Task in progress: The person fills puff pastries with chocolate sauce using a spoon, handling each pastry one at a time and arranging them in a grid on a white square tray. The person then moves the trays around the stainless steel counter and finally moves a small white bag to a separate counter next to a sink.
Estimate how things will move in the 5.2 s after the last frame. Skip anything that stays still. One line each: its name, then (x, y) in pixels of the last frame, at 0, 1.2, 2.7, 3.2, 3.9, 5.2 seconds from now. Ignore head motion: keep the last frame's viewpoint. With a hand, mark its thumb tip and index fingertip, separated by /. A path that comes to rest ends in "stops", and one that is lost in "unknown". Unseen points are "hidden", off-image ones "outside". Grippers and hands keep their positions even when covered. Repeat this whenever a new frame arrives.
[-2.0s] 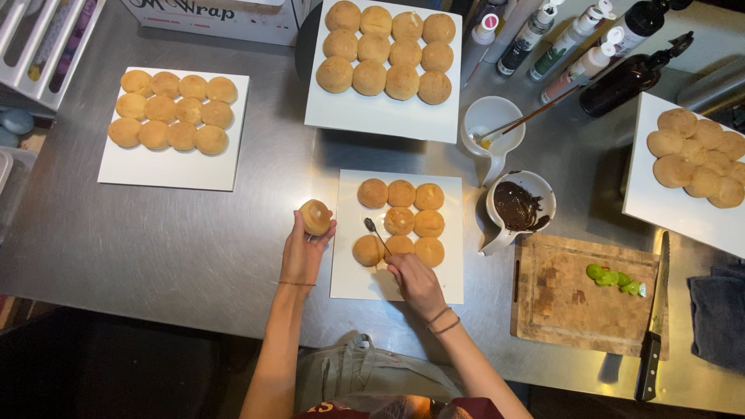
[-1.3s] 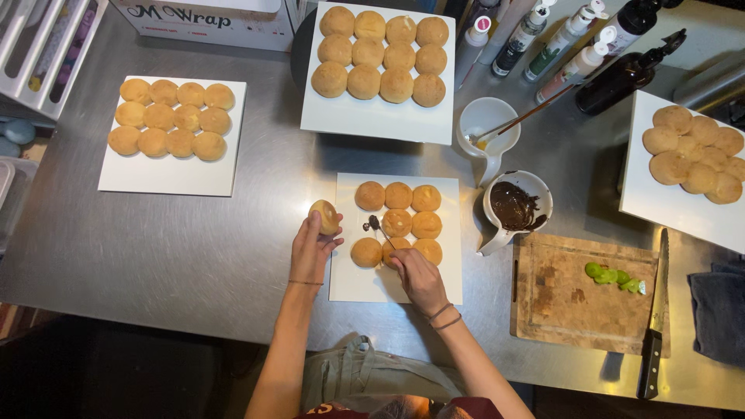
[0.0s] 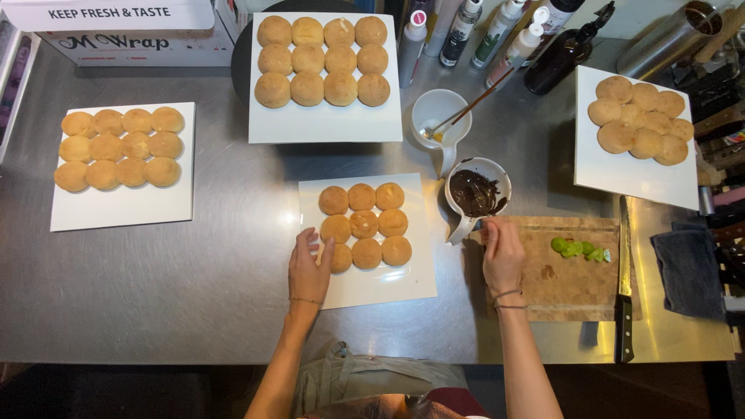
long thin chocolate-coated spoon: (480, 214) (363, 266) (395, 251) (462, 230) (490, 214) (385, 269)
round golden puff pastry: (339, 257) (276, 246) (309, 253) (347, 258) hidden (343, 257)
round golden puff pastry: (367, 254) (367, 254) (367, 254) (367, 254) (367, 254) (279, 240)
left hand: (336, 245)/(314, 229) (253, 253)/(284, 239) (314, 260)/(304, 241) (359, 276)/(331, 246) (386, 272)/(362, 241) (286, 243)/(275, 223)
right hand: (496, 225)/(491, 224) (383, 291)/(382, 286) (444, 264)/(431, 266) (510, 258)/(496, 258) (499, 226)/(495, 226) (393, 299)/(398, 291)

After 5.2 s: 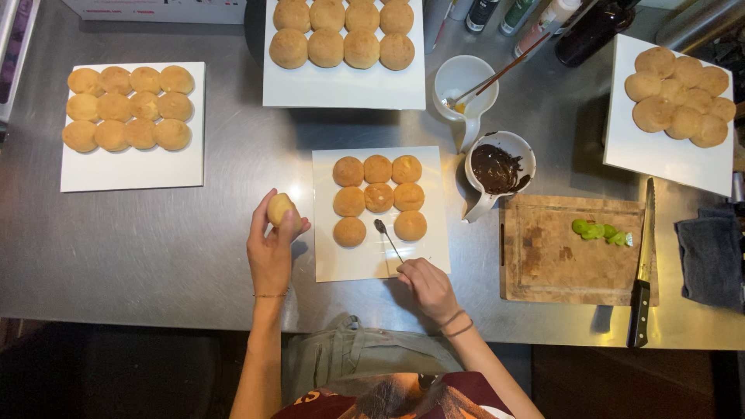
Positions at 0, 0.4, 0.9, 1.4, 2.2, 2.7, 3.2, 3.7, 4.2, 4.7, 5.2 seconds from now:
long thin chocolate-coated spoon: (391, 243) (392, 245) (409, 236) (435, 219) (472, 212) (534, 212) (542, 205) (540, 194) (511, 188) (516, 201) (425, 245)
round golden puff pastry: (281, 209) (299, 212) (324, 215) (378, 224) (386, 227) stops
round golden puff pastry: (410, 226) (410, 226) (410, 226) (410, 226) (410, 226) (410, 226) (410, 226) (410, 226) (417, 225) (369, 223) (337, 224)
left hand: (289, 213)/(277, 192) (316, 219)/(291, 195) (345, 226)/(316, 198) (384, 238)/(368, 206) (375, 242)/(381, 217) (358, 254)/(328, 222) (371, 249)/(360, 219) (399, 244)/(394, 213) (420, 235)/(407, 209) (370, 226)/(371, 216) (354, 234)/(335, 206)
right hand: (398, 274)/(403, 267) (399, 278)/(404, 270) (441, 257)/(435, 257) (477, 238)/(466, 241) (521, 240)/(506, 239) (572, 239)/(553, 233) (587, 230)/(564, 225) (571, 213)/(554, 210) (538, 204)/(526, 201) (539, 222)/(533, 221) (435, 267)/(439, 265)

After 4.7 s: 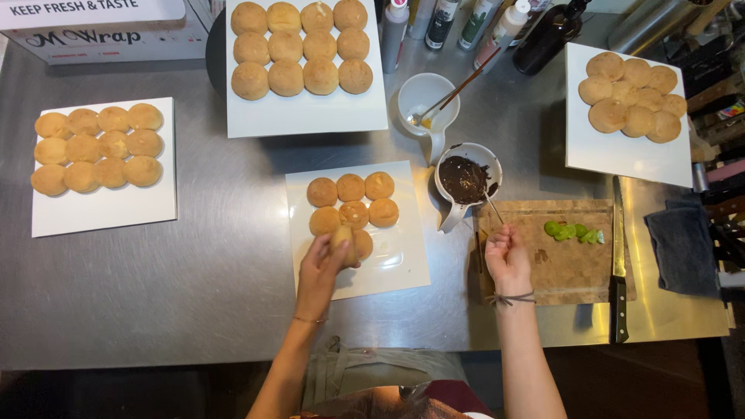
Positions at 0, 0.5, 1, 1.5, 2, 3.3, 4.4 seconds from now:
long thin chocolate-coated spoon: (492, 206) (400, 258) (406, 257) (493, 226) (489, 199) (461, 186) (404, 212)
round golden puff pastry: (342, 241) (311, 245) (333, 239) (375, 243) (384, 240) stops
round golden puff pastry: (383, 213) (383, 213) (383, 213) (383, 213) (383, 213) (385, 207) (280, 191)
left hand: (344, 244)/(346, 234) (328, 254)/(309, 228) (355, 252)/(328, 223) (388, 260)/(369, 226) (386, 260)/(368, 227) (393, 215)/(376, 195) (268, 194)/(281, 182)
right hand: (518, 225)/(511, 224) (412, 279)/(416, 277) (420, 278)/(422, 277) (533, 237)/(512, 236) (481, 242)/(481, 231) (467, 201)/(466, 197) (441, 227)/(430, 226)

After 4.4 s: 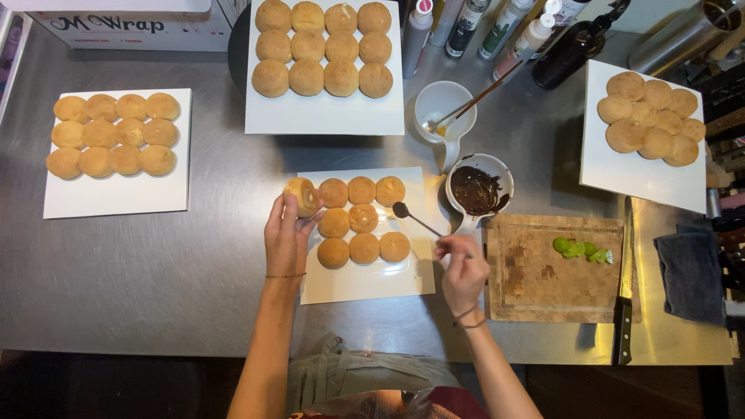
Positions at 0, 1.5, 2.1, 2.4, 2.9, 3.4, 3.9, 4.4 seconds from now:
long thin chocolate-coated spoon: (421, 223) (496, 215) (498, 213) (498, 213) (503, 202) (513, 211) (478, 209) (396, 205)
round golden puff pastry: (302, 196) (396, 219) stops
round golden puff pastry: (390, 191) (390, 191) (390, 191) (390, 191) (403, 188) (364, 200) (309, 199) (323, 201)
left hand: (291, 198)/(302, 186) (405, 232)/(384, 204) (346, 200)/(339, 197) (382, 197)/(371, 190) (408, 197)/(395, 173) (345, 188)/(366, 192) (321, 203)/(308, 187) (341, 207)/(319, 188)
right hand: (458, 241)/(447, 239) (531, 225)/(515, 221) (407, 219)/(414, 208) (415, 224)/(419, 211) (516, 213)/(510, 207) (543, 229)/(530, 226) (504, 229)/(491, 228) (407, 227)/(409, 223)

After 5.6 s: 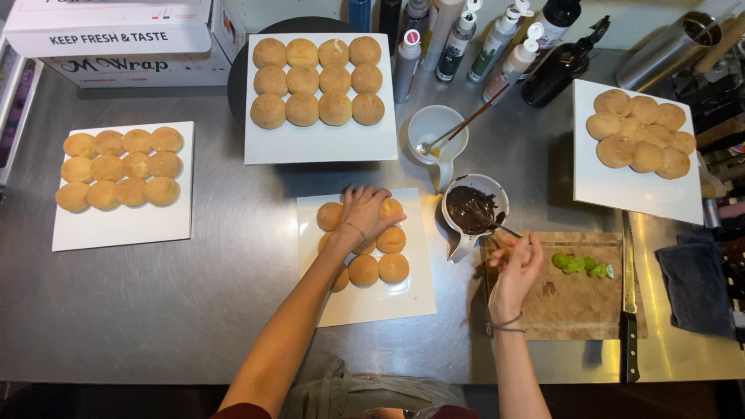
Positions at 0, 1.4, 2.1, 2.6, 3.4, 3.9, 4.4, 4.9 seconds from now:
long thin chocolate-coated spoon: (503, 228) (498, 230) (509, 233) (490, 232) (362, 228) (371, 224) (511, 236) (493, 233)
round golden puff pastry: hidden (312, 209) (298, 216) (275, 214) (294, 219) (311, 212) (357, 209) (361, 212)
left hand: (398, 218)/(387, 198) (286, 198)/(327, 196) (287, 208)/(291, 194) (284, 216)/(280, 205) (308, 221)/(291, 206) (328, 217)/(307, 199) (366, 221)/(357, 196) (363, 202)/(357, 198)
right hand: (531, 248)/(519, 245) (510, 241)/(513, 237) (541, 249)/(526, 244) (508, 242)/(498, 241) (367, 250)/(369, 247) (385, 244)/(385, 242) (534, 251)/(518, 247) (440, 249)/(436, 244)

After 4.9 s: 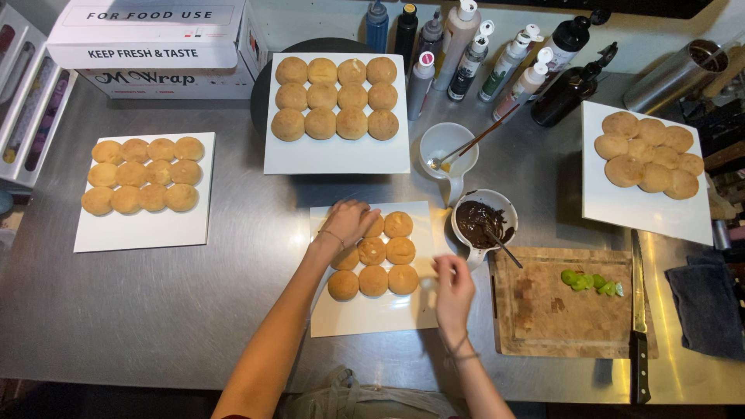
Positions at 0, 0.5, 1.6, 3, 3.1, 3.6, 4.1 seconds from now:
round golden puff pastry: (372, 225) (368, 223) (352, 228) hidden hidden hidden hidden
white square tray with nine pastries: (375, 267) (375, 267) (356, 271) (503, 261) (503, 261) hidden hidden
left hand: (375, 214)/(369, 211) (377, 228)/(370, 213) (294, 306)/(294, 289) (541, 356)/(538, 338) (635, 385)/(635, 373) outside outside
right hand: (449, 260)/(446, 256) (385, 233)/(393, 209) (436, 276)/(436, 270) outside outside outside outside

